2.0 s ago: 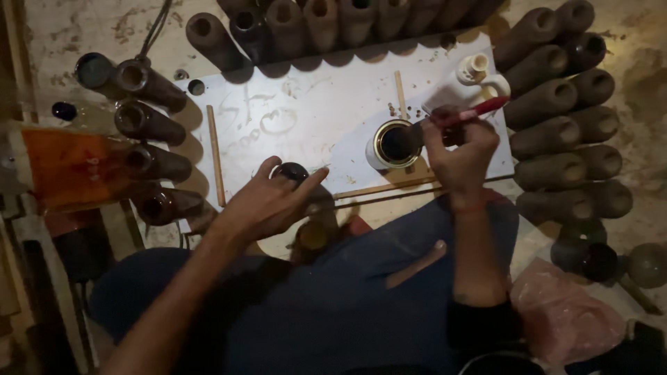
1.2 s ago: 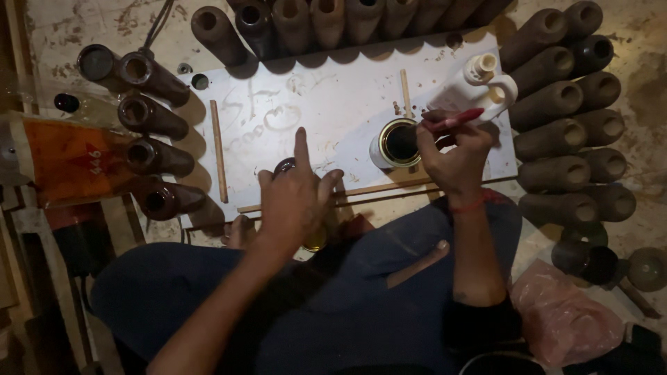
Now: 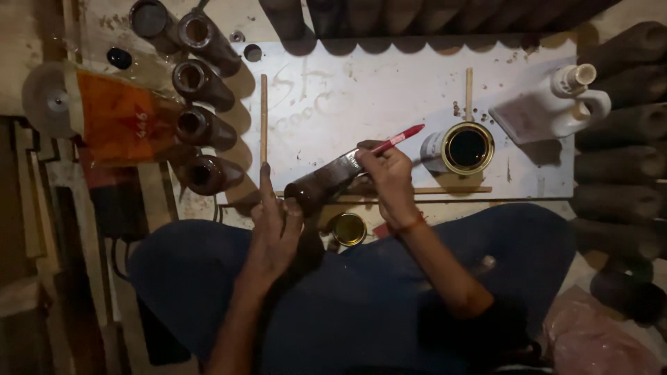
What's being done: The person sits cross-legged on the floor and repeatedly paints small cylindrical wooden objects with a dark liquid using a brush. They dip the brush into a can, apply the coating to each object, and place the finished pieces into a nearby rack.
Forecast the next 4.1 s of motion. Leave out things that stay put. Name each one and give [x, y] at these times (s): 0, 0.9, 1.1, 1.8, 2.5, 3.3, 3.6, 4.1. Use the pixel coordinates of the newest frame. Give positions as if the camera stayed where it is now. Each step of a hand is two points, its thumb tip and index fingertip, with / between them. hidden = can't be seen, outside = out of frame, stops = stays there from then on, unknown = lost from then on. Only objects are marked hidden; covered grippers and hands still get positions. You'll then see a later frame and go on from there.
red-handled paintbrush: [373, 152] [388, 146] [363, 164] [358, 223] [393, 158] [374, 192] [368, 202] [370, 178]
left hand: [297, 206]/[261, 165] [297, 206]/[267, 170] [295, 205]/[265, 165] [275, 195]/[245, 161] [273, 186]/[240, 159] [249, 189]/[234, 171] [236, 187]/[268, 189] [280, 199]/[252, 164]
right hand: [359, 154]/[358, 147] [368, 150]/[370, 141] [347, 169]/[347, 160] [340, 216]/[334, 206] [374, 156]/[378, 147] [354, 190]/[354, 181] [355, 200]/[351, 192] [340, 186]/[338, 173]

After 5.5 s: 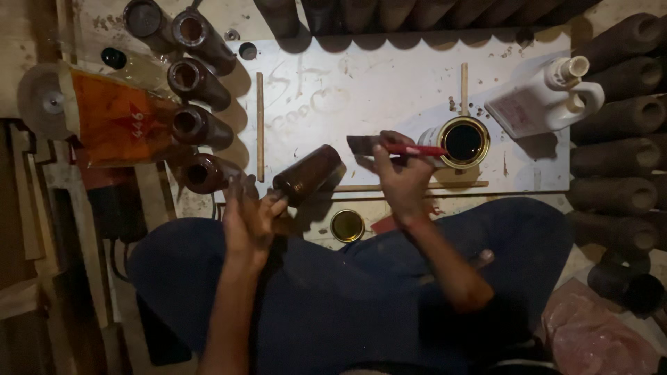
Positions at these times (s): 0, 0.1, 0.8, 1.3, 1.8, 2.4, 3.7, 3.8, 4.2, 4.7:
red-handled paintbrush: [396, 149] [401, 149] [447, 138] [472, 133] [527, 118] [539, 118] [423, 141] [389, 147] [385, 149] [358, 206]
dark brown wooden cylinder: [307, 175] [307, 175] [338, 173] [340, 170] [325, 182] [333, 180] [333, 189] stops
left hand: [229, 181]/[253, 177] [234, 181]/[250, 178] [357, 201]/[357, 140] [363, 187]/[336, 128] [305, 226]/[294, 162] [328, 223]/[318, 172] [321, 255]/[319, 226] [319, 257]/[318, 227] [316, 257]/[318, 226] [314, 254]/[320, 223]
right hand: [377, 145]/[382, 133] [382, 151]/[386, 137] [427, 135]/[432, 120] [452, 130]/[455, 116] [505, 115]/[517, 103] [510, 115]/[517, 107] [417, 142]/[412, 135] [377, 153]/[373, 150] [367, 158]/[363, 150] [337, 204]/[335, 195]

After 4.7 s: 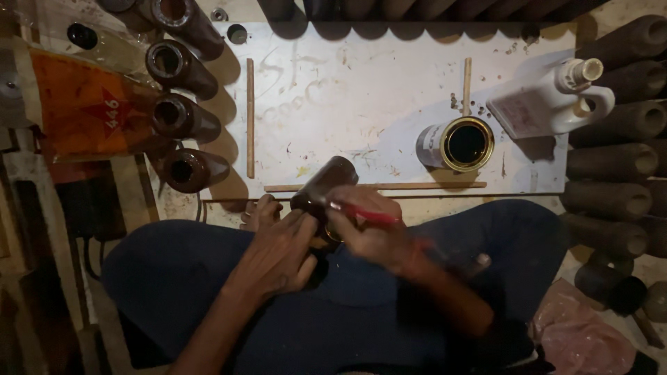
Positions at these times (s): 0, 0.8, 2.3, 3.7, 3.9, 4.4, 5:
red-handled paintbrush: [354, 210] [361, 148] [389, 142] [419, 146] [436, 143] [461, 133] [480, 127]
dark brown wooden cylinder: [324, 187] [324, 192] [320, 186] [304, 161] [297, 152] [299, 139] [304, 131]
left hand: [306, 258]/[313, 227] [312, 260]/[315, 229] [306, 252]/[306, 227] [295, 161]/[277, 143] [275, 138]/[260, 124] [274, 119]/[268, 108] [287, 105]/[278, 102]
right hand: [332, 208]/[330, 198] [347, 158]/[347, 152] [372, 143]/[372, 135] [397, 139]/[406, 122] [411, 142]/[416, 126] [438, 128]/[447, 112] [458, 121]/[464, 107]

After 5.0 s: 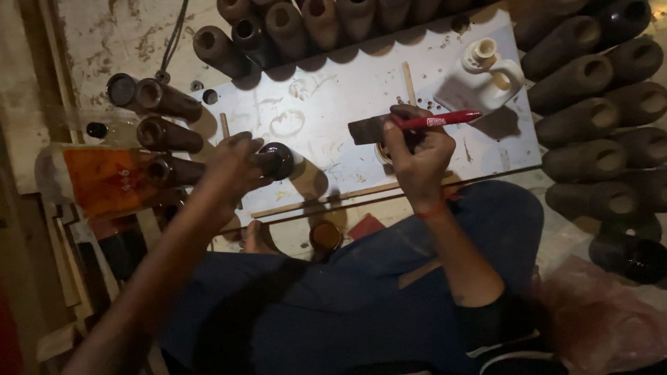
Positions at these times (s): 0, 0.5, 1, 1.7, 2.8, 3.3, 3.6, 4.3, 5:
red-handled paintbrush: [413, 124] [454, 107] [458, 109] [452, 111] [337, 143] [286, 239] [325, 171] [342, 141] [333, 152]
dark brown wooden cylinder: [274, 161] [279, 162] [280, 161] [287, 187] [281, 187] [284, 184] stops
left hand: [249, 145]/[250, 143] [292, 182]/[288, 163] [292, 175]/[264, 124] [233, 201]/[218, 194] [227, 204]/[244, 199] [228, 208]/[245, 200] [230, 205]/[244, 203] [251, 200]/[233, 195] [228, 204]/[246, 198]
right hand: [389, 124]/[395, 110] [425, 106]/[431, 94] [431, 114]/[435, 103] [426, 119]/[431, 107] [322, 148]/[323, 141] [276, 238]/[272, 224] [311, 177]/[313, 166] [319, 148]/[323, 139] [314, 162]/[316, 153]

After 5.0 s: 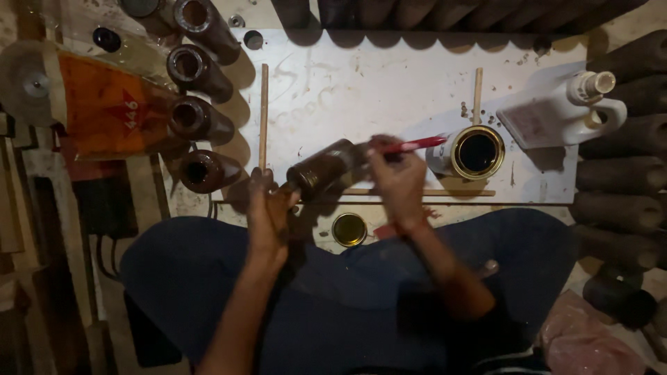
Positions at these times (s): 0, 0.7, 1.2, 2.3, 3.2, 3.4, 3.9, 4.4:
red-handled paintbrush: [391, 149] [364, 207] [379, 237] [413, 127] [357, 147] [387, 98] [428, 134] [404, 143]
dark brown wooden cylinder: [322, 170] [325, 169] [322, 164] [367, 203] [394, 212] [394, 208] [339, 174] [334, 160]
left hand: [261, 178]/[268, 172] [267, 175]/[279, 170] [245, 172]/[268, 166] [378, 280]/[381, 251] [403, 271]/[421, 261] [409, 266]/[425, 256] [354, 189]/[326, 157] [281, 157]/[286, 149]
right hand: [369, 155]/[369, 145] [350, 189]/[346, 173] [364, 231]/[361, 219] [394, 138]/[402, 128] [358, 164]/[364, 160] [378, 113]/[387, 108] [413, 134]/[415, 123] [384, 145]/[383, 135]

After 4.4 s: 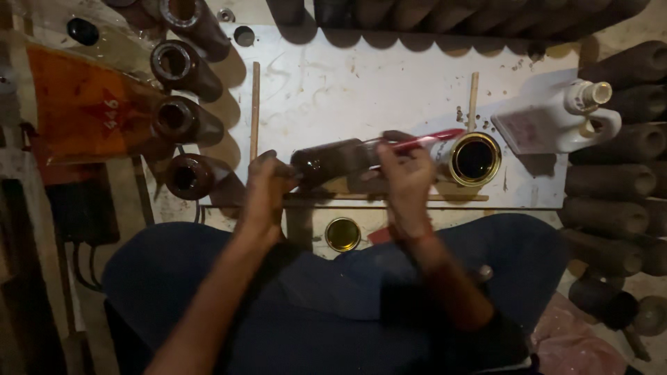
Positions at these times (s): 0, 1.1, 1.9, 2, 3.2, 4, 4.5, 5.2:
red-handled paintbrush: [401, 147] [442, 184] [532, 249] [554, 258] [448, 214] [433, 210] stops
dark brown wooden cylinder: [327, 162] [311, 151] [328, 161] [332, 163] [323, 146] [296, 49] [259, 17] [253, 11]
left hand: [272, 159]/[276, 150] [256, 151]/[269, 154] [333, 181]/[304, 137] [336, 177]/[302, 133] [322, 142]/[243, 95] [319, 44]/outside [279, 45]/outside [270, 21]/outside
right hand: [380, 148]/[379, 138] [424, 179]/[433, 169] [544, 247]/[509, 233] [581, 254]/[553, 236] [458, 201]/[421, 192] [441, 197]/[410, 193] [439, 199]/[408, 196] [440, 201]/[410, 205]

